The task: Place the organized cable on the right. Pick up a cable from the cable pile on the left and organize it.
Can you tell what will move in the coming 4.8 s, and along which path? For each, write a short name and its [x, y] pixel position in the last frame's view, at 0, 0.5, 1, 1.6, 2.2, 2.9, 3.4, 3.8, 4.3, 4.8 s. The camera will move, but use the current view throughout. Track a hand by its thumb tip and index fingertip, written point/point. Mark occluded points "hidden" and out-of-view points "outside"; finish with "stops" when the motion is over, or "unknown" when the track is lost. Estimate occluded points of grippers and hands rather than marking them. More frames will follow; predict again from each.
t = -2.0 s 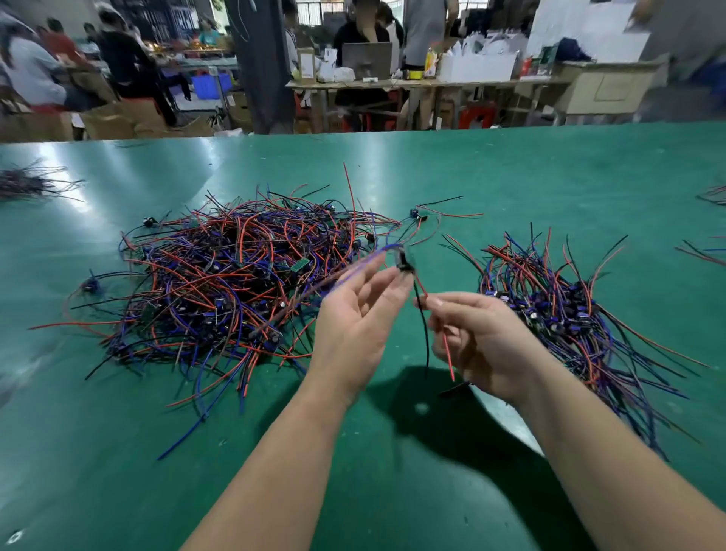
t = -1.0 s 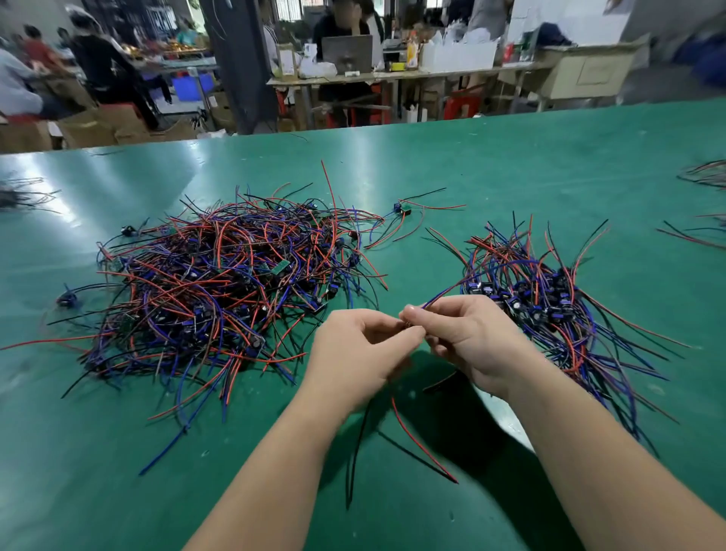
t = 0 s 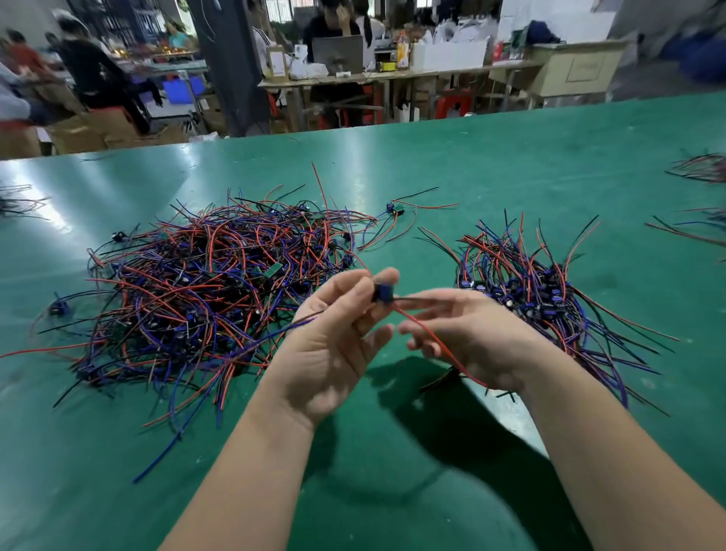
cable with small module and red, black and blue wires: [383, 293] [389, 288] [418, 333] [434, 380] [405, 310] [560, 303] hidden hidden hidden hidden
cable with small module and red, black and blue wires: hidden hidden hidden hidden hidden hidden hidden hidden [350, 284] [376, 279]
left hand: [373, 289]/[375, 269] [388, 291]/[363, 302] [430, 327]/[423, 316] [450, 371]/[443, 364] [366, 278]/[407, 302] [345, 328]/[340, 305] [316, 330]/[291, 310] [295, 308]/[280, 292] [414, 333]/[415, 324] [366, 279]/[389, 295]
right hand: [403, 334]/[392, 309] [398, 298]/[378, 297] [402, 308]/[408, 320] [557, 240]/[557, 231] [399, 317]/[409, 311] [568, 301]/[564, 292] [488, 284]/[472, 277] [472, 287]/[454, 282] [404, 273]/[387, 289] [418, 306]/[396, 305]

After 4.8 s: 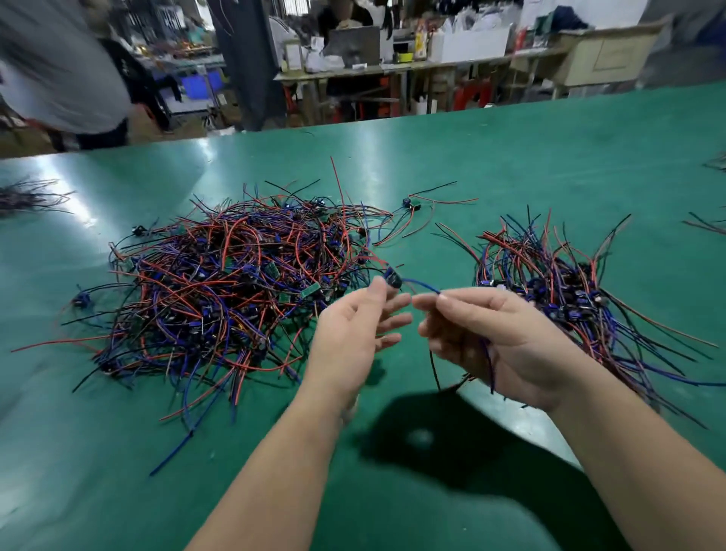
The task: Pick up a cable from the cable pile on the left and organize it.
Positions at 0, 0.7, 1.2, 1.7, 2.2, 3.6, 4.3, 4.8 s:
cable with small module and red, black and blue wires: [392, 277] [437, 334] [480, 359] [460, 319] [453, 305] [432, 321] [657, 196] [648, 250]
left hand: [382, 277]/[406, 293] [455, 341]/[442, 346] [493, 384]/[469, 378] [466, 333]/[468, 309] [472, 333]/[449, 301] [429, 313]/[431, 324] [403, 291]/[435, 305] [385, 291]/[417, 304]
right hand: [436, 306]/[413, 305] [431, 315]/[413, 310] [508, 240]/[507, 256] [491, 274]/[492, 252] [462, 285]/[453, 284] [414, 326]/[414, 310] [627, 203]/[637, 185] [621, 252]/[628, 236]

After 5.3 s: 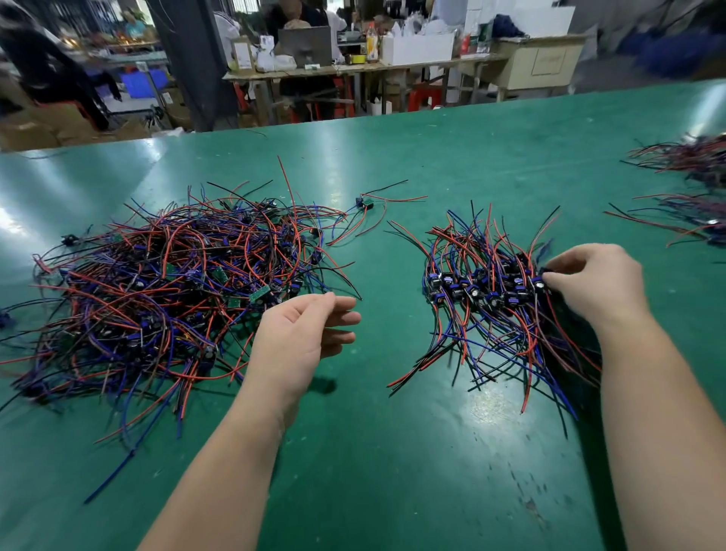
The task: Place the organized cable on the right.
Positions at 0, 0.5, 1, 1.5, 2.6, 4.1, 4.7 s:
cable with small module and red, black and blue wires: hidden hidden [275, 305] [344, 291] [398, 329] [375, 283] [403, 361]
left hand: [329, 295]/[355, 303] [286, 320]/[265, 284] [277, 318]/[266, 298] [356, 295]/[328, 236] [405, 333]/[413, 324] [374, 301]/[361, 306] [415, 344]/[407, 342]
right hand: [546, 274]/[546, 268] [561, 274]/[544, 260] [430, 290]/[418, 277] [397, 291]/[383, 282] [391, 313]/[382, 321] [396, 286]/[384, 276] [404, 289]/[405, 293]

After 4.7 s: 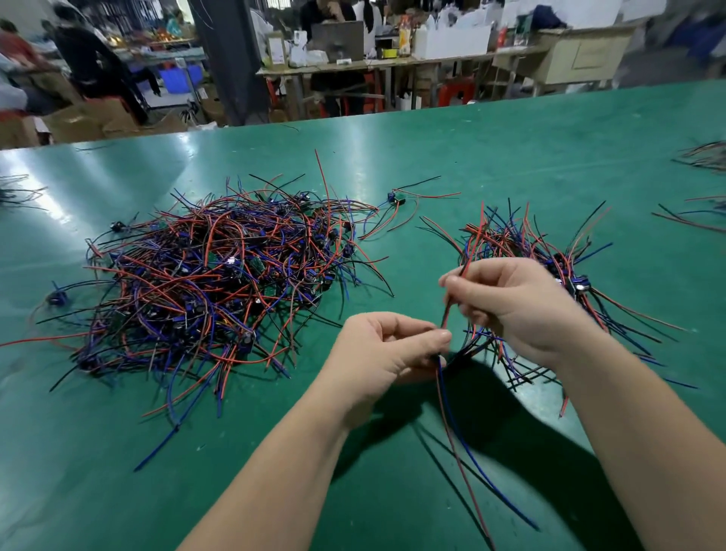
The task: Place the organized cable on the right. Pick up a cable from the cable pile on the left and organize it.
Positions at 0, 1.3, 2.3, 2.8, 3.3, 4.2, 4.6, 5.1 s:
cable with small module and red, black and blue wires: [439, 358] [485, 275] hidden hidden hidden hidden hidden hidden
cable with small module and red, black and blue wires: hidden hidden hidden [437, 264] [415, 275] [453, 312] [435, 314] [471, 367]
left hand: [453, 341]/[445, 338] [353, 293]/[366, 290] [387, 308]/[368, 270] [413, 310]/[422, 306] [410, 292]/[434, 302] [452, 327]/[469, 353] [454, 327]/[455, 331] [478, 380]/[476, 383]
right hand: [442, 286]/[442, 290] [487, 278]/[488, 270] [476, 271]/[461, 266] [452, 290]/[434, 273] [505, 227]/[462, 237] [445, 283]/[438, 283] [432, 293]/[427, 279] [486, 248]/[483, 246]

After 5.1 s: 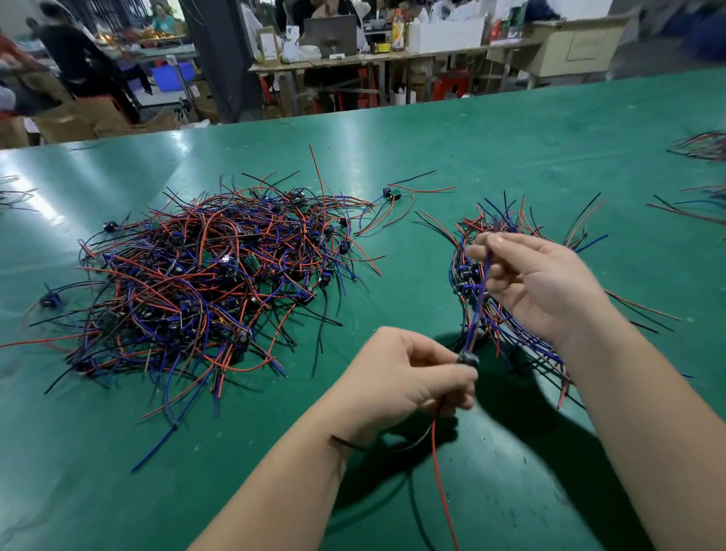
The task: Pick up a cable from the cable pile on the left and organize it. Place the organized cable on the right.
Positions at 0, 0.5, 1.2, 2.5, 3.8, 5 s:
cable with small module and red, black and blue wires: [467, 360] [449, 380] [393, 279] [451, 346] [402, 311] [464, 280]
left hand: [475, 372]/[473, 375] [457, 392]/[449, 394] [403, 284]/[397, 286] [466, 359]/[457, 355] [400, 288]/[409, 311] [297, 305]/[287, 301]
right hand: [481, 241]/[478, 239] [515, 232]/[521, 242] [406, 325]/[416, 296] [459, 254]/[457, 255] [394, 324]/[396, 304] [466, 278]/[454, 279]

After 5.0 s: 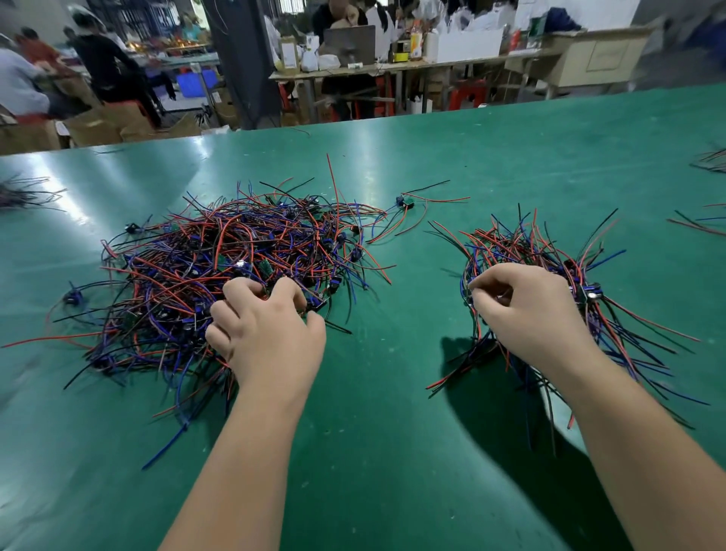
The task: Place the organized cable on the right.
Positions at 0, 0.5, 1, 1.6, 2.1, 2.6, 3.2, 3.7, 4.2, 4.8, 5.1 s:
cable with small module and red, black and blue wires: hidden [392, 262] [422, 275] [420, 303] [437, 335] [452, 367] [449, 383] [403, 290] [443, 326] [453, 352] [451, 367]
left hand: [308, 312]/[298, 308] [430, 321]/[434, 304] [392, 286]/[426, 289] [433, 317]/[421, 314] [444, 332]/[438, 332] [465, 361]/[458, 361] [455, 368]/[479, 359] [406, 302]/[397, 287] [447, 328]/[434, 318] [460, 350]/[441, 341] [454, 359]/[444, 350]
right hand: [478, 291]/[466, 292] [457, 254]/[428, 269] [455, 301]/[436, 285] [437, 286]/[421, 305] [435, 317]/[431, 323] [489, 263]/[495, 263] [511, 253]/[512, 261] [448, 315]/[430, 295] [441, 309]/[433, 313] [449, 334]/[434, 328] [453, 321]/[460, 324]

